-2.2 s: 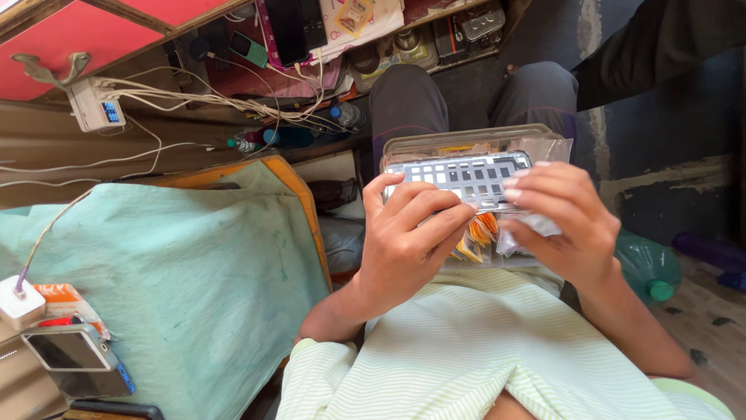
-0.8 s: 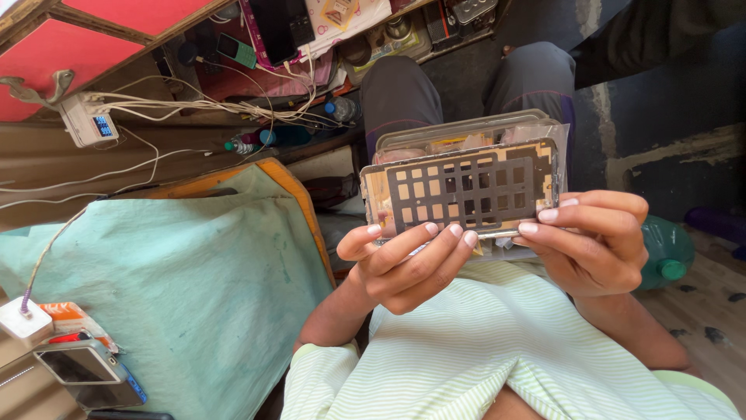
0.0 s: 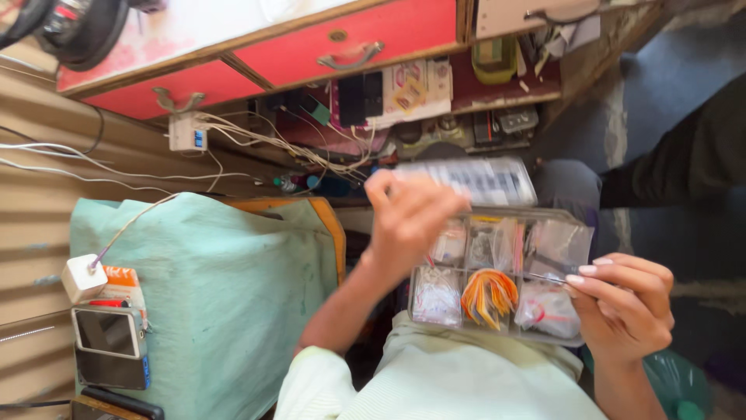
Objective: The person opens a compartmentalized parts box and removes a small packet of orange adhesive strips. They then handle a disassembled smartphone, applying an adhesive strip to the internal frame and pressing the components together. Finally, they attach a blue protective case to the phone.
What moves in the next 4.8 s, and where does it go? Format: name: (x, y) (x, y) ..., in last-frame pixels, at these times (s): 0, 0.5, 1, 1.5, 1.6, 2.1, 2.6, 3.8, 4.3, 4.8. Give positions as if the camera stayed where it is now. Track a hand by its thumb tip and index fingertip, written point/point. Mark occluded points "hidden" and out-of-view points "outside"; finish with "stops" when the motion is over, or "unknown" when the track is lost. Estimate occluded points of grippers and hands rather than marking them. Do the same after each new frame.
bundle of orange and yellow packets: (490, 297) (490, 297) (490, 297) (499, 299) (499, 300) (501, 301) (507, 312) (506, 307) (443, 282) (488, 299)
small thin flex cable: (548, 280) (591, 274) (593, 305) (575, 304) (573, 305) (558, 309) (564, 311) hidden (567, 308) (561, 303)
right hand: (559, 273)/(578, 275) (602, 275)/(620, 278) (600, 307)/(615, 313) (587, 310)/(601, 313) (584, 310)/(599, 312) (568, 313)/(583, 312) (574, 317)/(588, 321) (580, 307)/(591, 311) (575, 311)/(588, 314) (526, 320)/(526, 310)

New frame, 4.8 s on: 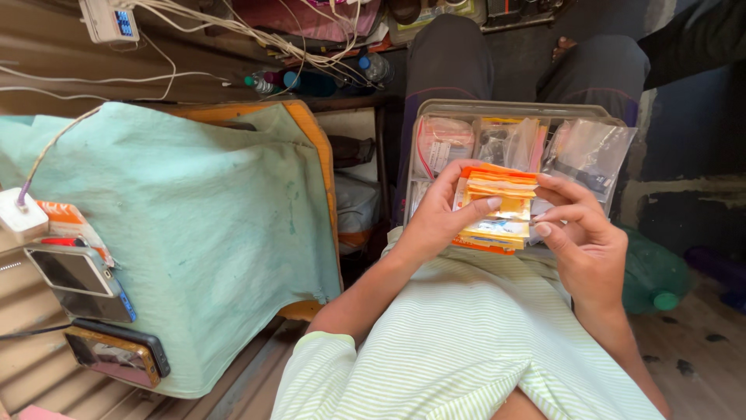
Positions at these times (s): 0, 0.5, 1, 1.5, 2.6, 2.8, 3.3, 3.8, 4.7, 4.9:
small thin flex cable: (577, 206) (571, 201) (611, 204) (644, 212) (546, 101) (546, 104) hidden hidden hidden hidden
yellow-edged clear spare part packet: outside outside outside hidden (507, 101) (512, 110) (505, 127) (508, 132) (513, 129) (517, 123)
left hand: (494, 205)/(488, 168) (497, 225)/(518, 204) outside outside (507, 137)/(519, 53) (503, 144)/(526, 62) (510, 166)/(517, 79) (521, 172)/(519, 86) (529, 167)/(523, 79) (532, 161)/(522, 76)
right hand: (536, 227)/(538, 217) (584, 209)/(590, 207) (632, 209)/(638, 212) (665, 217)/(669, 225) (559, 118)/(575, 105) (555, 120)/(569, 110) (532, 117)/(542, 108) (528, 136)/(538, 122) (544, 151)/(546, 120) (539, 148)/(547, 116)

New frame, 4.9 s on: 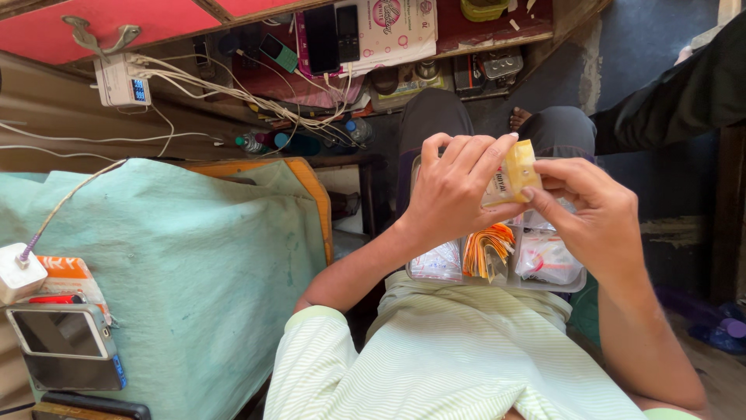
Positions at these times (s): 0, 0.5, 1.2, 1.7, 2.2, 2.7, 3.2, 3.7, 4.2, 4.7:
bundle of orange and yellow packets: (488, 250) (488, 250) (488, 250) (488, 250) (486, 258) (487, 267) (466, 230) (469, 230) (457, 218) (466, 186)
yellow-edged clear spare part packet: (508, 174) (518, 171) (490, 164) hidden hidden hidden hidden hidden hidden (379, 23)
yellow-edged clear spare part packet: hidden hidden hidden hidden hidden hidden (494, 245) (501, 246) (492, 236) (500, 209)
left hand: (525, 205)/(512, 136) (528, 198)/(521, 131) (489, 126)/(494, 114) unknown
right hand: (530, 195)/(533, 168) (522, 190)/(524, 168) (514, 123)/(516, 115) (571, 163)/(576, 155) (504, 257)/(494, 222) (491, 256)/(506, 223) (506, 226)/(521, 205) (513, 225)/(527, 213) (496, 228)/(504, 211) (497, 190)/(513, 176)

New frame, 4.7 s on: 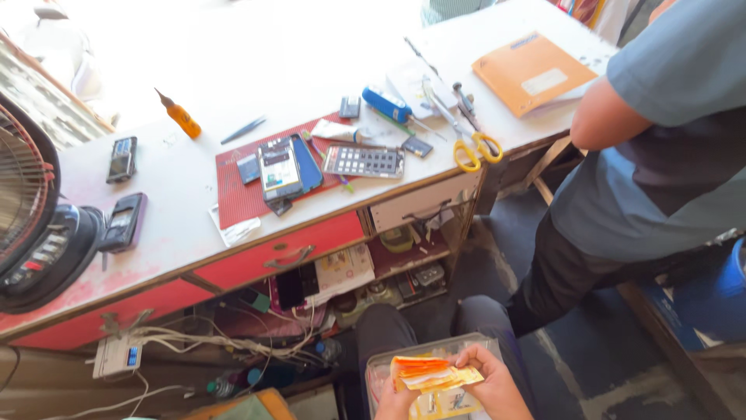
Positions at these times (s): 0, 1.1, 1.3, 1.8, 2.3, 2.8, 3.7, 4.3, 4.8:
bundle of orange and yellow packets: (424, 379) (345, 414) outside (360, 401) (450, 389) (433, 386) (450, 409) outside outside
yellow-edged clear spare part packet: (456, 393) hidden hidden hidden (477, 400) (482, 395) (506, 409) (535, 405) (467, 379)
left hand: (433, 371)/(432, 345) (352, 398)/(347, 371) (343, 407)/(346, 378) (357, 398)/(362, 378) (443, 392)/(448, 376) (426, 388)/(430, 373) (440, 418)/(437, 394) outside/(456, 407) (460, 404)/(469, 414)
right hand: (446, 376)/(453, 360) (85, 139)/(111, 158) (50, 128)/(85, 155) (404, 372)/(384, 341) (489, 401)/(482, 368) (491, 385)/(478, 366) (508, 394)/(498, 375) (538, 386)/(535, 376) (481, 373)/(481, 361)

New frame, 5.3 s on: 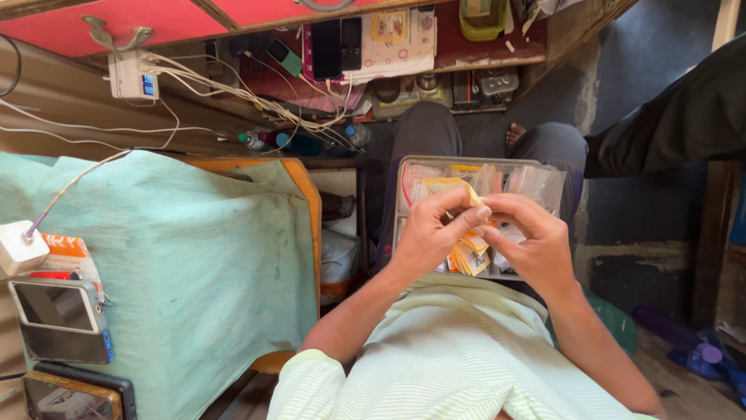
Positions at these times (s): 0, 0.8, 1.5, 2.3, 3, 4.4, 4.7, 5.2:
yellow-edged clear spare part packet: (457, 196) (461, 185) (481, 168) (503, 210) (492, 221) (404, 31) (387, 33) (387, 33)
left hand: (480, 211)/(477, 215) (475, 201)/(462, 208) (500, 209)/(487, 210) (492, 242)/(479, 163) (476, 242)/(498, 194) (416, 6)/outside (404, 81)/(403, 77) (483, 209)/(484, 196)
right hand: (480, 228)/(486, 202) (491, 201)/(493, 191) (511, 191)/(505, 173) (521, 210)/(509, 196) (497, 223)/(494, 209) (563, 159)/(561, 155) (536, 179)/(540, 171) (507, 200)/(507, 188)

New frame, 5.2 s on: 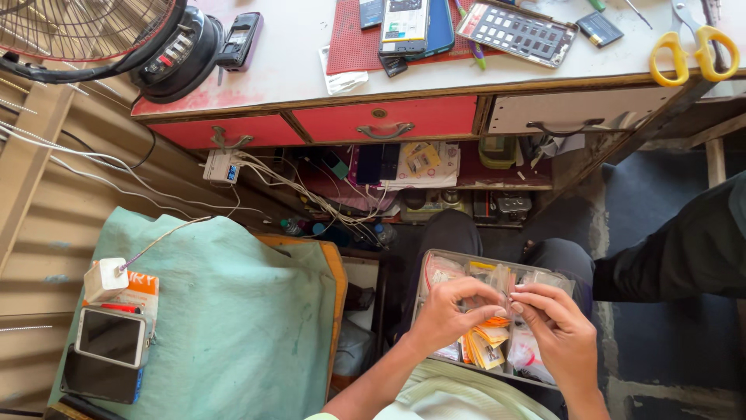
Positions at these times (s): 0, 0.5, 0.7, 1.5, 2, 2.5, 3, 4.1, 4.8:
phone frame with black grid pattern: (516, 33) (516, 33) (516, 33) (531, 182) (528, 302) (492, 306) (484, 313) (492, 323) (494, 326)
small thin flex cable: hidden hidden hidden hidden hidden (537, 307) (534, 316) (524, 315) (532, 323)
left hand: (496, 311)/(497, 299) (506, 222)/(502, 214) (523, 44)/(531, 19) (499, 221)/(507, 215) (517, 325)/(513, 288) (485, 305)/(484, 272) (481, 304)/(489, 277) (501, 316)/(508, 290) (505, 323)/(497, 292)
right hand: (518, 307)/(518, 295) (535, 305)/(535, 292) (565, 312)/(561, 307) (593, 296)/(588, 282) (556, 300)/(545, 287) (559, 311)/(554, 304) (542, 328)/(549, 318) (535, 319)/(545, 317) (537, 327)/(546, 320)

